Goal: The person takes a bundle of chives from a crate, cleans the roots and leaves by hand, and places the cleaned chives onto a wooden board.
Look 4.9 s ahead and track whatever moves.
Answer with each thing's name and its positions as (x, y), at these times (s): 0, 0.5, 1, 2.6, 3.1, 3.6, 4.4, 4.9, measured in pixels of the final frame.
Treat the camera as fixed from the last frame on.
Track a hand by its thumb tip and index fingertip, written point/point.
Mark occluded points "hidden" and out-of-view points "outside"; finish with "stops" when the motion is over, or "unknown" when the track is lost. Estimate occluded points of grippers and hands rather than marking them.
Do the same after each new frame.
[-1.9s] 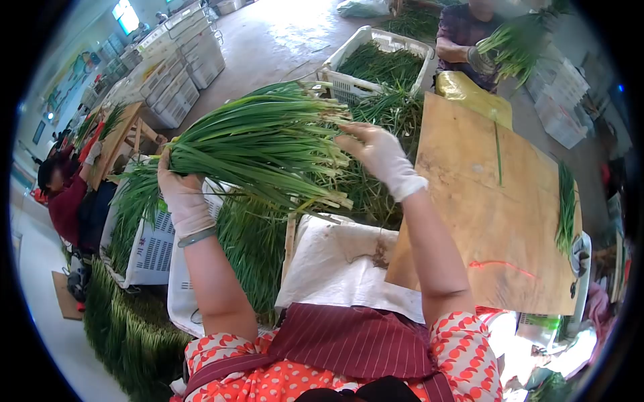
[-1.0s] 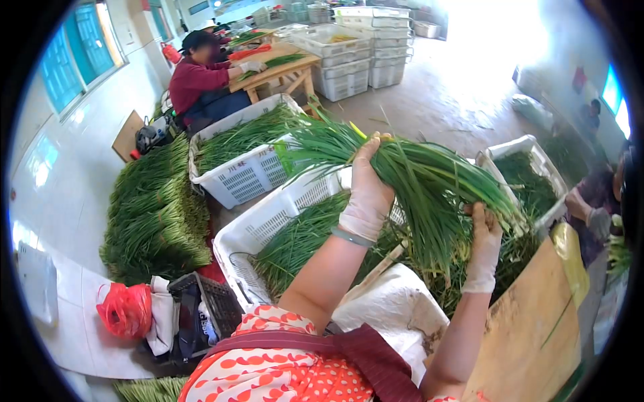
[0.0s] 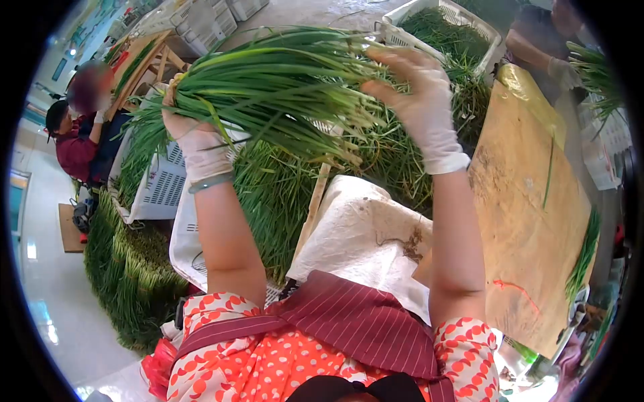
bundle of green chives: (262, 88) (218, 112) (219, 119) (215, 135) (202, 147) (215, 157) (220, 149) (216, 156)
left hand: (170, 92)/(179, 75) (151, 105)/(154, 98) (141, 130)/(149, 117) (135, 143)/(131, 130) (135, 152)/(131, 134) (144, 150)/(136, 132) (112, 168)/(107, 158) (100, 173)/(91, 172)
right hand: (372, 82)/(379, 55) (316, 97)/(316, 92) (409, 67)/(397, 64) (431, 106)/(442, 90) (256, 102)/(251, 110) (223, 86)/(223, 107) (303, 147)/(305, 132) (336, 185)/(336, 180)

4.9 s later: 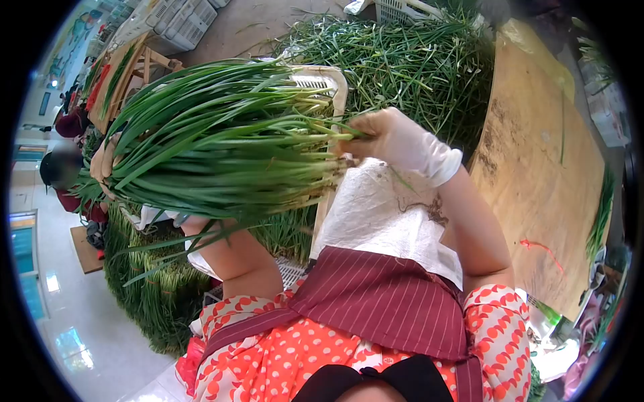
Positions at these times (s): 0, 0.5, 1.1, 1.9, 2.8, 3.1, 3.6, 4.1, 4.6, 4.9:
bundle of green chives: (213, 141) (212, 138) (214, 141) (202, 157) (208, 146) (209, 146) (209, 147) (214, 109) (271, 34) (296, 56)
left hand: (95, 184)/(86, 185) (89, 184)/(82, 185) (83, 181)/(77, 183) (78, 188)/(75, 198) (80, 178)/(74, 183) (88, 172)/(83, 171) (93, 160)/(89, 153) (104, 95)/(109, 79) outside outside
right hand: (347, 149)/(346, 145) (298, 107)/(314, 101) (304, 116)/(296, 137) (294, 77)/(300, 76) (343, 107)/(328, 107) (379, 135)/(357, 133) (396, 117)/(380, 125) (387, 123)/(405, 49) (283, 56)/(289, 13) (299, 66)/(296, 46)

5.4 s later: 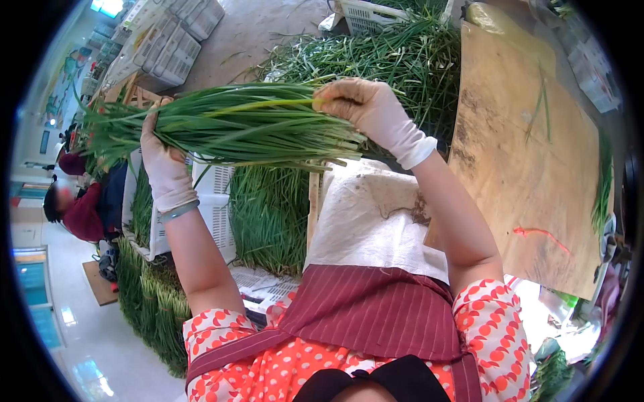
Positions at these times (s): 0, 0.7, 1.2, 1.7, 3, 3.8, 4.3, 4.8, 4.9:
bundle of green chives: (231, 126) (238, 137) (243, 139) (239, 144) (241, 151) (236, 161) stops
left hand: (154, 113)/(161, 100) (156, 157)/(160, 148) (164, 161)/(168, 151) (155, 175)/(160, 162) (157, 193)/(160, 174) (159, 199)/(155, 179) stops
right hand: (325, 112)/(318, 95) (356, 87)/(347, 75) (310, 83)/(311, 89) (311, 94)/(313, 93) (339, 92)/(337, 84) (322, 89)/(318, 95) (296, 122)/(298, 117) (289, 128)/(287, 124) (305, 119)/(302, 118)

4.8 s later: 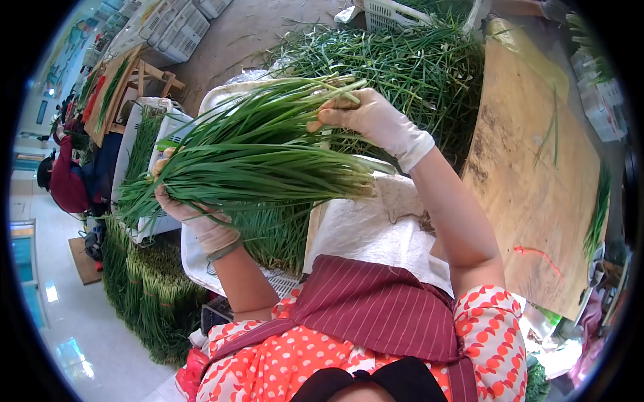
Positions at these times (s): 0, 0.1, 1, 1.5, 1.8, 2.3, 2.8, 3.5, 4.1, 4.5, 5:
bundle of green chives: (250, 151) (250, 151) (242, 150) (242, 155) (248, 157) (241, 164) (240, 168) (245, 159) (246, 157) (256, 154) (251, 153)
left hand: (163, 183)/(161, 160) (162, 185)/(160, 162) (156, 192)/(152, 170) (160, 187)/(159, 168) (161, 189)/(159, 169) (159, 191)/(158, 169) (155, 198)/(152, 178) (153, 196)/(148, 177) (154, 194)/(152, 171) (164, 185)/(160, 164) (156, 188)/(148, 176)
right hand: (320, 122)/(316, 117) (341, 115)/(334, 113) (310, 121)/(333, 113) (298, 103)/(293, 110) (378, 74)/(366, 83) (321, 101)/(304, 86) (362, 53)/(350, 54) (318, 94)/(313, 97) (341, 108)/(336, 116) (417, 60)/(406, 64) (331, 114)/(317, 106)

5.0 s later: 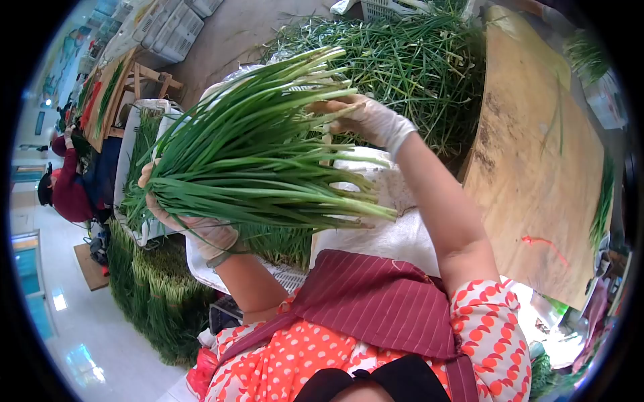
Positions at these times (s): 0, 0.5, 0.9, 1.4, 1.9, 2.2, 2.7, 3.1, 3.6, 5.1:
bundle of green chives: (247, 151) (237, 155) (241, 158) (238, 162) (240, 163) (238, 164) (238, 167) (231, 173) (218, 186) (217, 179)
left hand: (151, 193)/(141, 181) (144, 208)/(133, 194) (147, 205)/(136, 190) (145, 215)/(132, 199) (144, 215)/(132, 198) (140, 218)/(131, 195) (140, 208)/(138, 187) (133, 230)/(125, 220) (119, 235)/(109, 225) (100, 222)/(92, 208)
right hand: (328, 106)/(314, 97) (420, 61)/(415, 60) (323, 92)/(316, 97) (324, 100)/(312, 94) (345, 74)/(339, 75) (344, 85)/(342, 72) (324, 93)/(324, 93) (305, 105)/(300, 99) (405, 67)/(409, 58) (409, 61)/(402, 61)

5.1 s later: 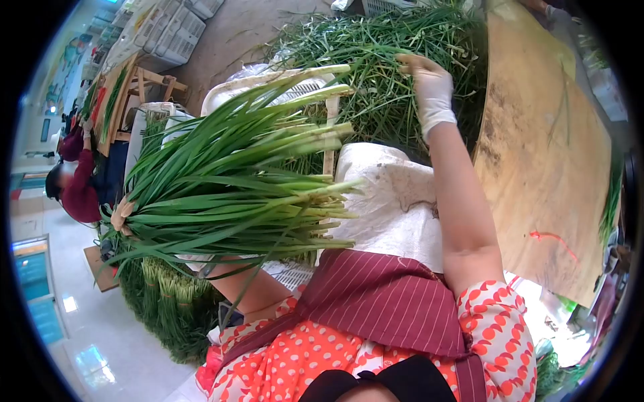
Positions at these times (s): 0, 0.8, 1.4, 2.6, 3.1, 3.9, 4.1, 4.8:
bundle of green chives: (221, 181) (226, 107) (247, 109) (268, 118) (260, 116) (248, 119) (249, 118) (245, 122)
left hand: (108, 225)/(101, 212) (133, 128)/(141, 105) (159, 119)/(168, 103) (180, 144)/(189, 129) (170, 151)/(183, 133) (166, 158)/(174, 141) (166, 161)/(172, 144) (161, 168)/(168, 154)
right hand: (409, 56)/(403, 56) (377, 129)/(363, 103) (364, 60)/(361, 69) (460, 70)/(449, 78) (335, 95)/(329, 104) (443, 65)/(428, 61) (350, 139)/(344, 144) (426, 74)/(416, 75)

